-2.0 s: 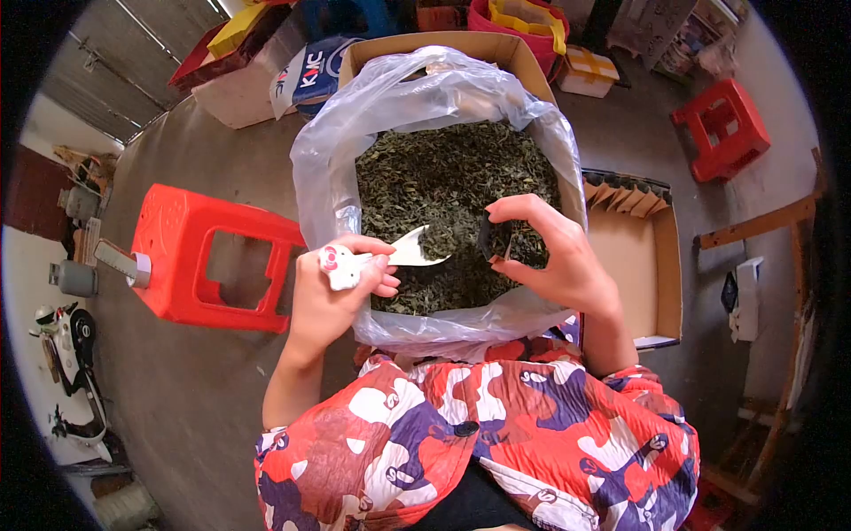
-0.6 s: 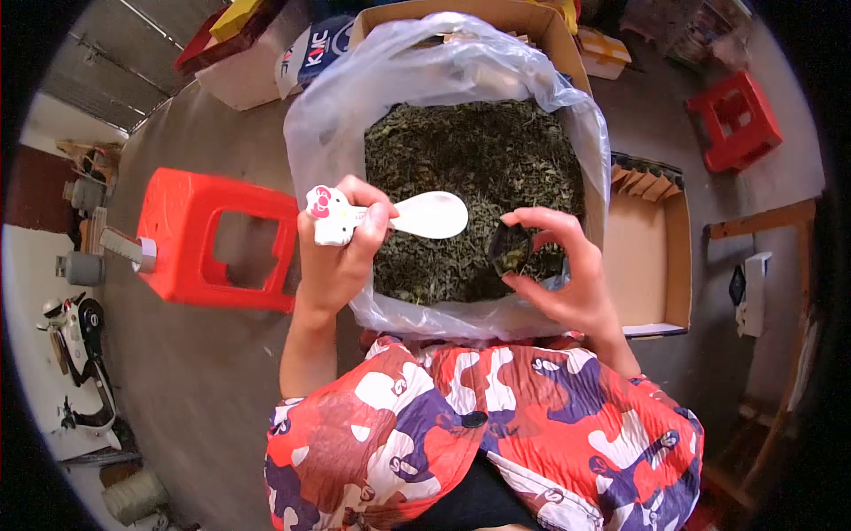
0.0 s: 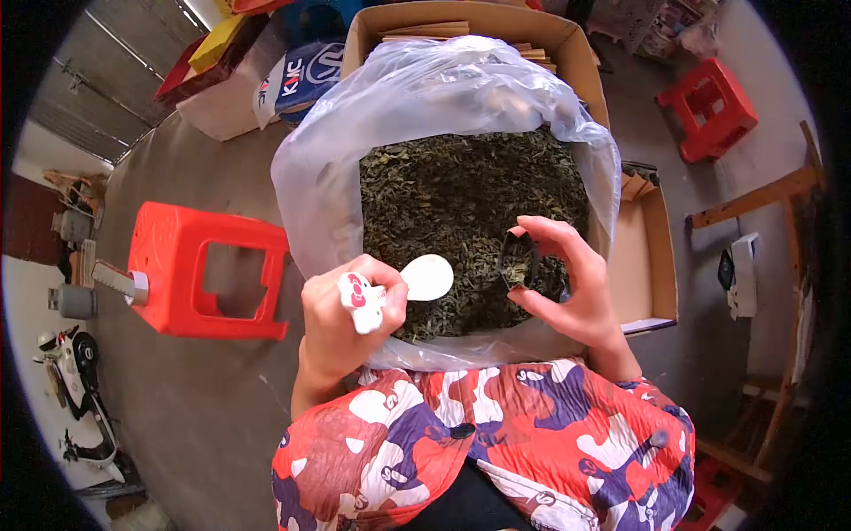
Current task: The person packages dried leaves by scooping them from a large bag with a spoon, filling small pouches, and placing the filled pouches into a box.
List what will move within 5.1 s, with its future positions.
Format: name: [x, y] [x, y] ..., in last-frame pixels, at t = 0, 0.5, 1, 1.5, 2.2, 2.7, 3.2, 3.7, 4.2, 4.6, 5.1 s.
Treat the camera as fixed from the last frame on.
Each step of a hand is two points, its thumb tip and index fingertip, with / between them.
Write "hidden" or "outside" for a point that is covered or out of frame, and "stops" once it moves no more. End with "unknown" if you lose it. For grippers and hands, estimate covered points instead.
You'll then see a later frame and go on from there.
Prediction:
white Hello Kitty spoon: [398, 288] [405, 303] [389, 294] [373, 277] [497, 237] [457, 241] [373, 265] [373, 267] [364, 273] [369, 275] [414, 253]
small brown paper pouch: [517, 260] [508, 258] [496, 245] [499, 238] [492, 246] [486, 251] [490, 239] [633, 195] [591, 191] [581, 190] hidden
left hand: [400, 286]/[390, 290] [407, 307]/[403, 301] [390, 294]/[386, 290] [356, 278]/[364, 267] [489, 248]/[471, 236] [461, 239]/[456, 243] [378, 267]/[367, 267] [366, 264]/[365, 266] [358, 272]/[356, 273] [364, 275]/[362, 276] [411, 263]/[411, 255]
right hand: [513, 287]/[521, 221] [505, 288]/[506, 223] [495, 276]/[494, 213] [498, 273]/[499, 207] [480, 287]/[470, 240] [490, 274]/[479, 221] [493, 271]/[488, 213] [612, 224]/[651, 163] [580, 197]/[599, 181] [579, 200]/[601, 178] [527, 60]/[520, 47]

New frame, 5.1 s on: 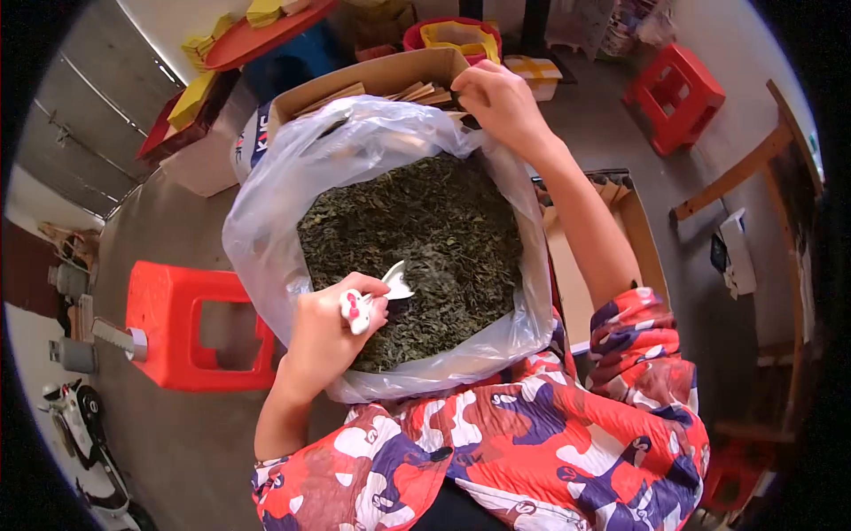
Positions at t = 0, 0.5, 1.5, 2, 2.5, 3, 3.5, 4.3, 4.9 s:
white Hello Kitty spoon: [380, 295] [367, 293] [390, 298] [341, 305] [351, 308] [402, 285] [324, 336] [374, 307] [366, 311]
small brown paper pouch: hidden [398, 90] [457, 265] [445, 243] [434, 272] [444, 293] [420, 277] [444, 264] [448, 274]
left hand: [378, 303]/[378, 296] [359, 306]/[364, 291] [393, 319]/[390, 310] [338, 331]/[335, 320] [347, 332]/[338, 324] [388, 301]/[370, 291] [335, 350]/[314, 343] [376, 321]/[373, 316] [373, 328]/[359, 329]
right hand: [468, 98]/[460, 86] [402, 99]/[404, 82] [486, 283]/[481, 275] [461, 267]/[459, 248] [436, 284]/[425, 264] [430, 303]/[407, 279] [438, 293]/[415, 261] [473, 285]/[439, 243] [464, 291]/[424, 259]

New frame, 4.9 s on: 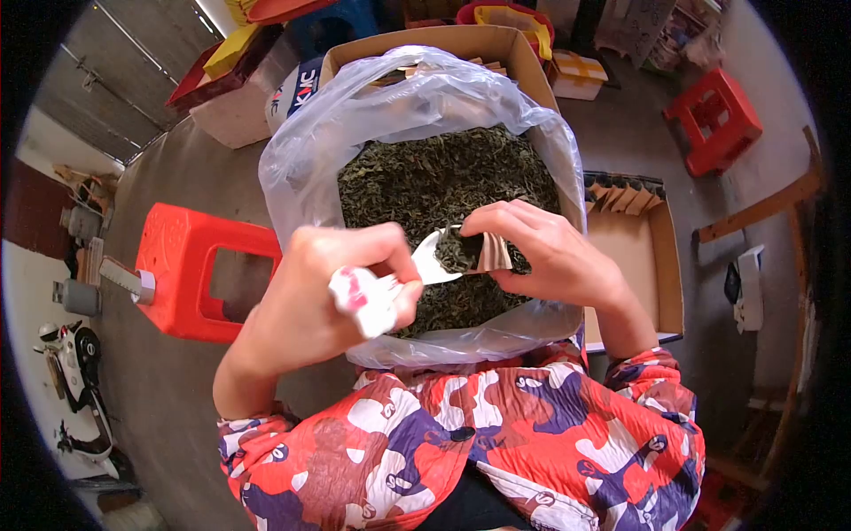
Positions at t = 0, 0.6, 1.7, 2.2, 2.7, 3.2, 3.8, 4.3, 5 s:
white Hello Kitty spoon: [410, 276] [456, 248] [369, 288] [376, 298] [432, 296] [436, 265] [400, 261] [383, 268] [370, 276]
small brown paper pouch: [491, 251] [487, 256] [648, 206] [603, 208] [609, 210] hidden hidden hidden hidden
small brown paper pouch: hidden hidden hidden hidden hidden [504, 77] [571, 152] [500, 212] [478, 248]
left hand: [415, 295]/[400, 295] [443, 271]/[433, 255] [364, 307]/[345, 294] [374, 311]/[362, 303] [433, 300]/[431, 295] [445, 272]/[439, 269] [400, 277]/[399, 271] [380, 287]/[380, 275] [365, 294]/[363, 287]
right hand: [503, 271]/[470, 231] [495, 276]/[459, 230] [635, 206]/[658, 185] [594, 213]/[616, 195] [610, 147]/[619, 131] [518, 85]/[507, 74] [593, 110]/[582, 101] [538, 207]/[535, 195] [470, 266]/[480, 232]

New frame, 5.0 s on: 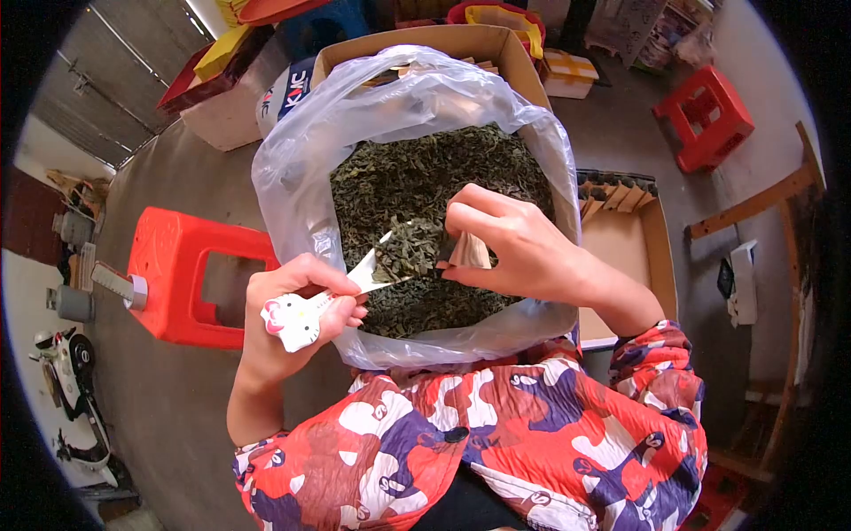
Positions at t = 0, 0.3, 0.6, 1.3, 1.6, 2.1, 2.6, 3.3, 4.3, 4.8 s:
white Hello Kitty spoon: [355, 281] [388, 276] [436, 240] [452, 233] [453, 238] [382, 253] [418, 251] [443, 262] [387, 213] [368, 262]
small brown paper pouch: [463, 251] [458, 260] [474, 271] [479, 265] [480, 265] [480, 242] [501, 243] [481, 251] [491, 237] [620, 214]
left hand: [351, 299]/[349, 292] [398, 295]/[384, 288] [432, 270]/[419, 263] [446, 260]/[436, 249] [448, 259]/[434, 249] [393, 277]/[364, 258] [420, 264]/[415, 257] [446, 276]/[429, 269] [382, 214]/[374, 217] [372, 269]/[357, 268]
right hand: [455, 269]/[464, 235] [452, 284]/[450, 257] [460, 294]/[452, 256] [481, 288]/[461, 247] [493, 282]/[462, 243] [498, 262]/[478, 202] [515, 265]/[499, 213] [497, 276]/[468, 216] [509, 272]/[491, 200] [609, 236]/[638, 183]

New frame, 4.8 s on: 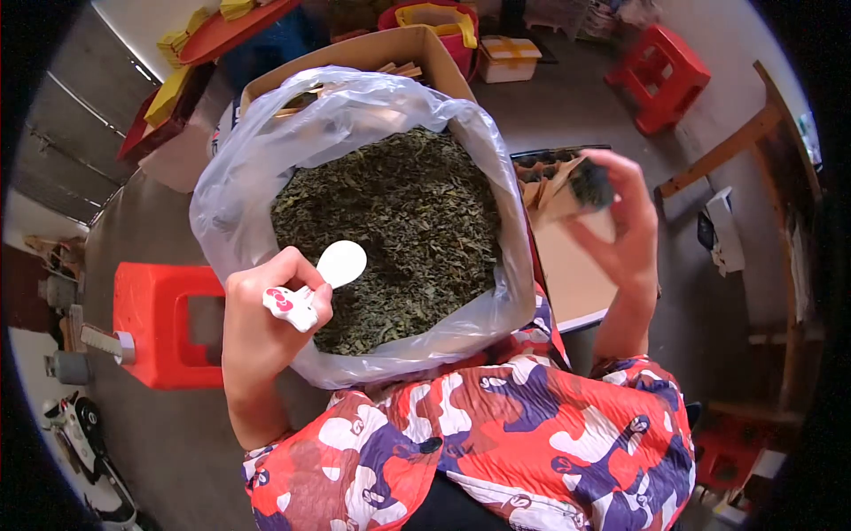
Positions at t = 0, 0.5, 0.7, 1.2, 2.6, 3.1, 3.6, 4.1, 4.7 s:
white Hello Kitty spoon: [319, 285] [324, 304] [330, 300] [384, 266] [302, 285] [294, 297] [290, 304] [305, 313] [321, 281]
small brown paper pouch: hidden hidden hidden hidden [422, 244] [387, 258] [379, 265] [399, 251] [404, 260]
left hand: [325, 292]/[310, 293] [328, 308]/[313, 309] [333, 309]/[321, 309] [393, 269]/[389, 263] [307, 298]/[307, 284] [300, 308]/[298, 296] [296, 316]/[294, 304] [307, 331]/[308, 319] [333, 295]/[320, 295]
right hand: [564, 215]/[583, 154] [563, 189]/[578, 169] [560, 191]/[578, 166] [520, 97]/[514, 81] [452, 225]/[418, 215] [402, 265]/[376, 227] [390, 282]/[387, 262] [410, 263]/[390, 239] [419, 274]/[392, 257]

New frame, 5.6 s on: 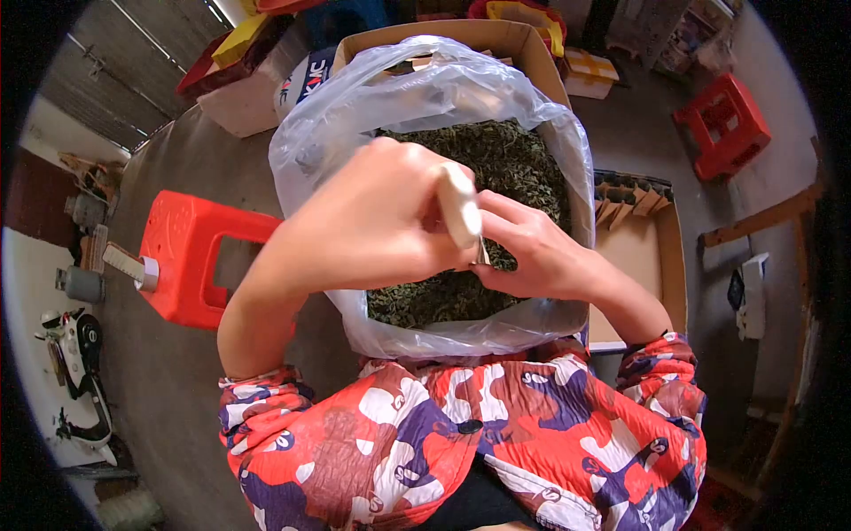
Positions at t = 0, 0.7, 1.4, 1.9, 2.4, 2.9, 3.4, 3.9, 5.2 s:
white Hello Kitty spoon: [460, 215] [445, 268] [406, 254] [414, 242] [404, 276] [407, 274] [417, 271] [426, 264] [457, 243]
small brown paper pouch: [480, 252] [515, 227] [507, 225] [508, 218] [538, 213] [528, 223] [685, 196] [643, 208] hidden
left hand: [451, 243]/[434, 233] [447, 281]/[441, 275] [402, 272]/[397, 265] [414, 258]/[405, 250] [401, 287]/[401, 275] [407, 289]/[402, 278] [412, 286]/[413, 270] [424, 284]/[418, 243] [432, 263]/[442, 249]
right hand: [486, 265]/[460, 233] [525, 251]/[521, 196] [513, 246]/[497, 194] [513, 243]/[506, 211] [546, 244]/[543, 219] [535, 256]/[531, 227] [675, 206]/[698, 178] [637, 210]/[654, 192] [500, 53]/[499, 49]

